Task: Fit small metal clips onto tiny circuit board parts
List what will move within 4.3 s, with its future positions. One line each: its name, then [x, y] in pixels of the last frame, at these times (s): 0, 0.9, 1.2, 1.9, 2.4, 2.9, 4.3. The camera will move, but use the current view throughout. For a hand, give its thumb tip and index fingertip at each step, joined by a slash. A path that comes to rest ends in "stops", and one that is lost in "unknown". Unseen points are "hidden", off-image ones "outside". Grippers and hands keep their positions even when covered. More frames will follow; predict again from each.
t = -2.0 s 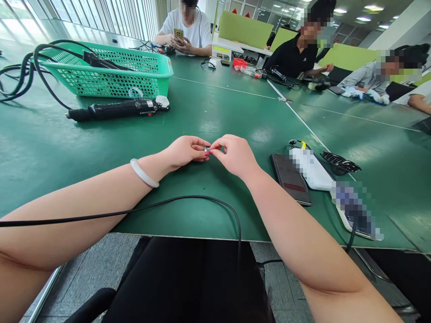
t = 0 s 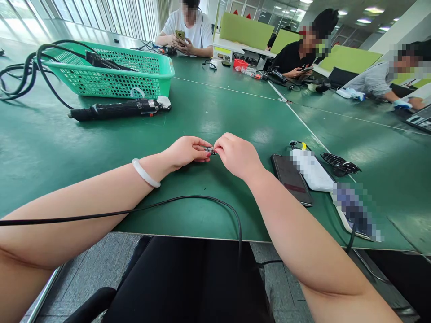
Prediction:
tiny circuit board: [210, 151] [209, 150] [208, 150] [210, 151] [216, 143] [220, 142] [123, 137]
left hand: [215, 156]/[213, 149] [212, 156]/[213, 150] [211, 156]/[213, 150] [212, 155]/[213, 148] [212, 155]/[207, 136] [211, 156]/[206, 135] [129, 145]/[136, 141]
right hand: [218, 147]/[216, 152] [216, 148]/[214, 152] [215, 149]/[213, 152] [214, 155]/[213, 151] [220, 148]/[219, 145] [223, 146]/[222, 142] [217, 142]/[218, 148]

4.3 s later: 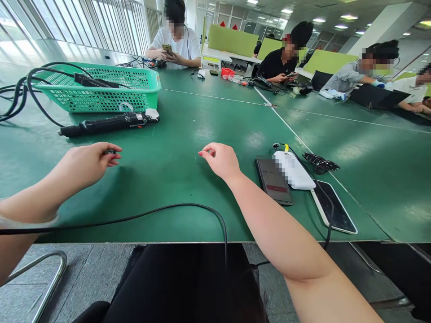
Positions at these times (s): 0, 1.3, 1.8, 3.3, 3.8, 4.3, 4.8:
tiny circuit board: hidden [115, 160] hidden [197, 153] stops
left hand: [117, 159]/[124, 156] [120, 159]/[123, 158] [199, 148]/[203, 148] [201, 162]/[204, 147] stops
right hand: [200, 151]/[203, 156] [200, 154]/[203, 161] [209, 161]/[206, 162] [197, 151]/[201, 155] stops

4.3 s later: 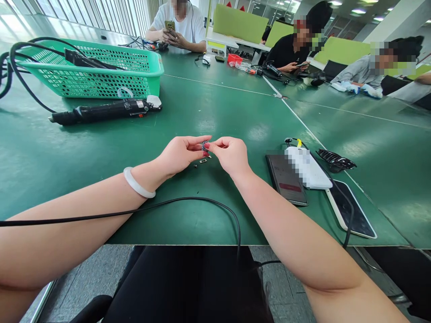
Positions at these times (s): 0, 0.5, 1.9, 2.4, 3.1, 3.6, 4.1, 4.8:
left hand: [210, 154]/[211, 138] [211, 155]/[213, 139] [210, 151]/[211, 138] [208, 148]/[208, 135] [209, 149]/[209, 136] [209, 151]/[210, 138] [211, 150]/[210, 137] [205, 146]/[209, 137]
right hand: [206, 143]/[209, 150] [204, 140]/[212, 148] [209, 139]/[208, 143] stops

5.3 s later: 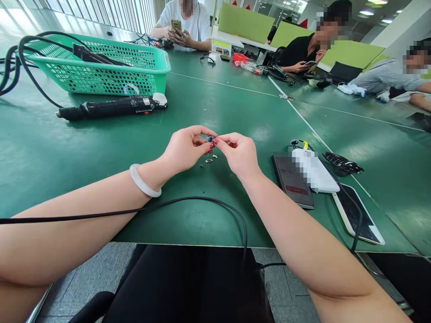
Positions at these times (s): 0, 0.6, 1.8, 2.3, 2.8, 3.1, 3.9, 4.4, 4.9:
tiny circuit board: [211, 140] [212, 142] [206, 144] [209, 144] [204, 142] [202, 140] [204, 143] [202, 142] [208, 153]
small metal clip: [215, 156] [215, 156] [213, 151] [211, 146] hidden hidden hidden hidden hidden
left hand: [215, 146]/[216, 139] [217, 149]/[217, 143] [208, 143]/[205, 141] [214, 148]/[211, 143] [202, 140]/[207, 136] [199, 140]/[203, 135] [200, 141]/[206, 137] [198, 138]/[206, 137] [212, 151]/[217, 154]
right hand: [215, 139]/[212, 141] [212, 141]/[213, 145] [216, 150]/[216, 154] [213, 147]/[213, 151] [208, 156]/[207, 155] [203, 162]/[202, 167] [203, 163]/[204, 168] [206, 160]/[202, 164] [220, 149]/[209, 154]

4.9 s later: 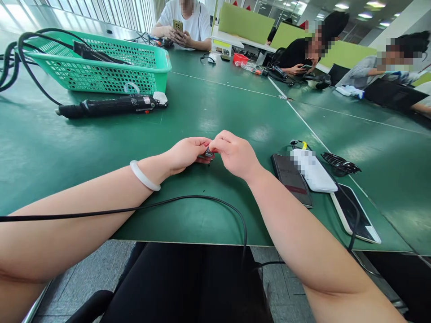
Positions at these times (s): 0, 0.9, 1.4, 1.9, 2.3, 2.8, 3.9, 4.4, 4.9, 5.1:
tiny circuit board: [208, 152] [206, 148] [204, 143] [209, 145] [207, 142] [203, 140] [209, 146] stops
rectangular metal clip: [209, 160] [209, 160] [209, 160] [209, 160] [209, 160] [212, 154] [214, 147] hidden hidden hidden
left hand: [212, 150]/[217, 153] [207, 147]/[213, 146] [203, 141]/[205, 139] [207, 144]/[210, 141] [204, 142]/[206, 137] [201, 139]/[204, 134] [208, 148]/[210, 142] stops
right hand: [220, 148]/[209, 153] [221, 146]/[214, 151] [212, 156]/[209, 160] [215, 145]/[211, 147] [216, 146]/[211, 142] [215, 152]/[211, 157] [219, 145]/[216, 148] [217, 144]/[213, 145] [213, 148]/[209, 146] [213, 149]/[210, 143]

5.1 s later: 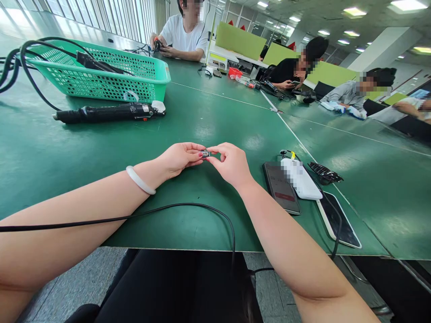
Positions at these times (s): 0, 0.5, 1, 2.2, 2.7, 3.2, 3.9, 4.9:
tiny circuit board: [205, 154] [210, 151] [208, 150] [109, 161] hidden hidden hidden hidden
tiny circuit board: hidden hidden hidden hidden [108, 165] [128, 154] hidden [203, 156]
bunch of small metal clips: hidden hidden hidden hidden [115, 170] [153, 172] [203, 175] [203, 175]
left hand: [204, 154]/[205, 150] [204, 161]/[205, 144] [205, 155]/[207, 143] [109, 166]/[115, 160] [109, 166]/[114, 165] [136, 158]/[137, 155] [198, 145]/[203, 142] [210, 164]/[215, 152]
right hand: [208, 157]/[205, 152] [213, 155]/[211, 150] [211, 154]/[210, 150] [213, 152]/[214, 148] [213, 152]/[215, 149] [217, 151]/[215, 149] [209, 164]/[207, 163] [206, 155]/[208, 157]

